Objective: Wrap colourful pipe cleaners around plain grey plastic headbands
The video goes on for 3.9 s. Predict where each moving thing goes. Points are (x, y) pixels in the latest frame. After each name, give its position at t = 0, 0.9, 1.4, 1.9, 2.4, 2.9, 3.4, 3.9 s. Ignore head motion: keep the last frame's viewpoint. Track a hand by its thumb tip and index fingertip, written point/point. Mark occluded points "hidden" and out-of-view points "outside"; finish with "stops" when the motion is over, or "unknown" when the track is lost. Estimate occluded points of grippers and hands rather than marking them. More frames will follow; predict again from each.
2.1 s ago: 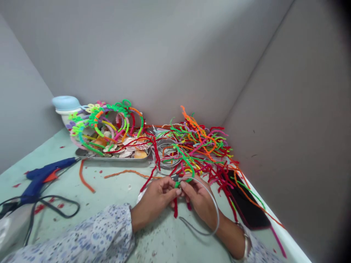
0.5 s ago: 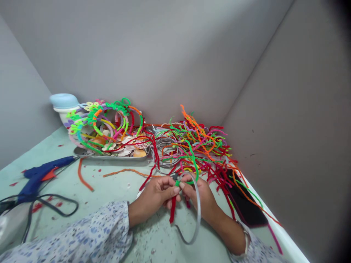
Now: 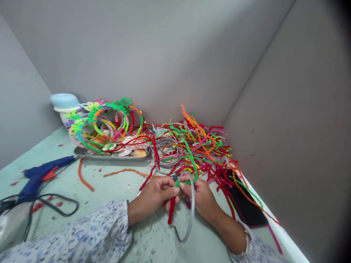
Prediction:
grey plastic headband: (193, 205) (154, 201) (144, 187) (156, 154) (173, 142) (182, 141) (174, 145) (171, 154)
green pipe cleaner: (192, 160) (192, 160) (191, 161) (196, 159) (202, 153) (209, 149) (198, 155) (192, 161)
coiled red pipe cleaner: (172, 210) (168, 215) (164, 217) (167, 200) (173, 184) (178, 174) hidden hidden
left hand: (182, 189)/(177, 193) (182, 194)/(178, 200) (182, 198)/(180, 204) (179, 184)/(179, 193) (175, 177)/(176, 186) (167, 168)/(169, 172) (178, 187)/(177, 182) (179, 188)/(177, 185)
right hand: (179, 184)/(178, 184) (180, 187)/(179, 187) (180, 191)/(180, 193) (185, 184)/(183, 183) (191, 175)/(192, 174) (193, 171)/(195, 170) (183, 181)/(183, 184) (181, 184)/(179, 186)

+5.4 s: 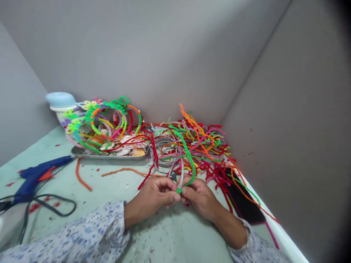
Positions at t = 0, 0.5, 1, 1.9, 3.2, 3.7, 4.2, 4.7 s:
grey plastic headband: (182, 161) (186, 175) (190, 173) (198, 172) (199, 175) (190, 171) (191, 169) (201, 184)
green pipe cleaner: (190, 158) (189, 161) (196, 156) (188, 155) (189, 159) (189, 155) (199, 156) (206, 179)
left hand: (182, 196)/(177, 196) (183, 203)/(178, 200) (184, 198)/(176, 188) (181, 188)/(174, 187) (181, 191)/(175, 191) (182, 191)/(176, 189) (178, 182)/(172, 184) (186, 202)/(179, 202)
right hand: (181, 189)/(179, 193) (183, 193)/(177, 195) (181, 187)/(178, 189) (180, 183)/(178, 186) (179, 183)/(176, 183) (181, 181)/(182, 180) (185, 178)/(186, 177) (182, 178)/(185, 185)

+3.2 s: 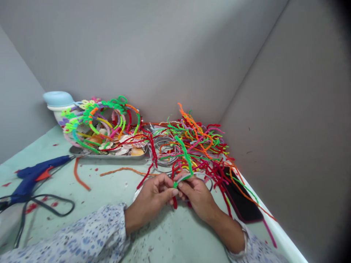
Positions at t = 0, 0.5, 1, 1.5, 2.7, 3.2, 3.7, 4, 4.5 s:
grey plastic headband: (197, 174) (189, 170) (189, 168) (200, 183) (174, 153) (171, 155) (170, 156) (173, 150) (179, 151)
green pipe cleaner: (188, 158) (188, 154) (197, 155) (204, 178) (156, 147) (164, 157) (170, 195) (169, 192) (167, 200)
coiled red pipe cleaner: (175, 202) (174, 203) hidden hidden (175, 189) hidden hidden hidden hidden
left hand: (180, 190)/(174, 190) (181, 190)/(175, 187) (177, 181)/(171, 183) (185, 200)/(178, 201) (173, 176)/(173, 176) (175, 179)/(173, 183) (175, 178)/(172, 183) (175, 176)/(170, 181) (172, 176)/(169, 181)
right hand: (177, 182)/(175, 182) (180, 180)/(181, 178) (184, 176)/(184, 176) (181, 177)/(184, 184) (181, 180)/(179, 170) (176, 186)/(172, 185) (176, 186)/(173, 185) (178, 186)/(175, 186) (179, 185)/(175, 188)

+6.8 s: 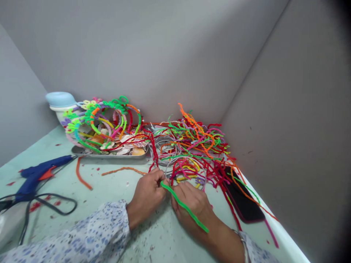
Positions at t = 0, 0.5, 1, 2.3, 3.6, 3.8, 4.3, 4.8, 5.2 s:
grey plastic headband: (188, 156) (189, 157) (189, 157) (186, 156) (188, 155) (188, 155) (189, 154) (189, 154) (180, 150)
green pipe cleaner: (184, 205) (190, 205) (192, 200) (192, 174) (195, 176) (197, 179) (194, 184) (194, 183) (184, 177)
left hand: (165, 182)/(162, 188) (166, 182)/(164, 189) (168, 183)/(165, 190) (172, 174)/(171, 180) (171, 173)/(169, 181) (171, 174)/(169, 181) (167, 179)/(168, 183) (169, 177)/(167, 183) (165, 171)/(163, 179)
right hand: (174, 191)/(174, 198) (175, 195)/(171, 196) (174, 195)/(169, 193) (178, 188)/(176, 189) (176, 189)/(175, 195) (176, 189)/(176, 195) (176, 192)/(175, 199) (175, 192)/(174, 197) (170, 209)/(166, 199)

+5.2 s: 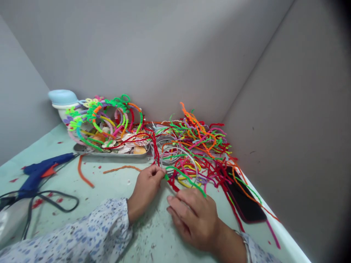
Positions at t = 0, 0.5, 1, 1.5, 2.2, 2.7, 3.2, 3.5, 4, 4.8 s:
grey plastic headband: (182, 149) (185, 163) (187, 172) (181, 165) (192, 172) (197, 170) (197, 170) (194, 176) (192, 179) (170, 195)
green pipe cleaner: (185, 176) (187, 188) (191, 194) (194, 179) (199, 186) (201, 185) (202, 186) stops
coiled red pipe cleaner: (174, 186) (180, 199) (181, 205) (179, 199) (185, 202) (187, 201) (187, 202) (185, 204) (185, 207) (185, 211)
left hand: (167, 170)/(164, 178) (170, 172)/(167, 183) (176, 177)/(171, 188) (172, 174)/(168, 184) (175, 175)/(173, 183) (175, 176)/(173, 183) (174, 176)/(172, 183) (174, 176)/(170, 184) (173, 178)/(168, 184) (171, 181)/(170, 183)
right hand: (172, 207)/(167, 198) (187, 177)/(186, 170) (191, 171)/(184, 167) (186, 172)/(185, 162) (175, 183)/(174, 192) (177, 182)/(176, 191) (176, 183)/(175, 192) (174, 185)/(174, 192) (172, 189)/(174, 194) (174, 189)/(179, 196)

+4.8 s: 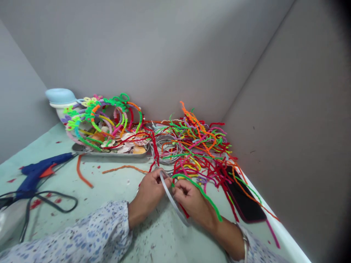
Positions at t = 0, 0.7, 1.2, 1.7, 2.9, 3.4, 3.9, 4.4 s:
grey plastic headband: (170, 196) (144, 206) (137, 209) (133, 213) (148, 207) (152, 204) (137, 205) (134, 187)
green pipe cleaner: (200, 188) (195, 183) (199, 183) (194, 179) (199, 176) (205, 176) (205, 193) (200, 201)
coiled red pipe cleaner: (185, 212) hidden hidden hidden (188, 211) (189, 203) (179, 205) (172, 205)
left hand: (170, 181)/(170, 183) (167, 179)/(168, 183) (169, 177)/(170, 180) (165, 177)/(164, 183) (168, 178)/(175, 179) (174, 177)/(174, 173) (178, 177)/(176, 182) (182, 182)/(175, 183)
right hand: (174, 190)/(179, 196) (175, 189)/(177, 197) (178, 187)/(177, 194) (175, 188)/(174, 195) (180, 187)/(179, 194) (181, 181)/(182, 189) (183, 178)/(182, 178) (179, 179)/(179, 180)

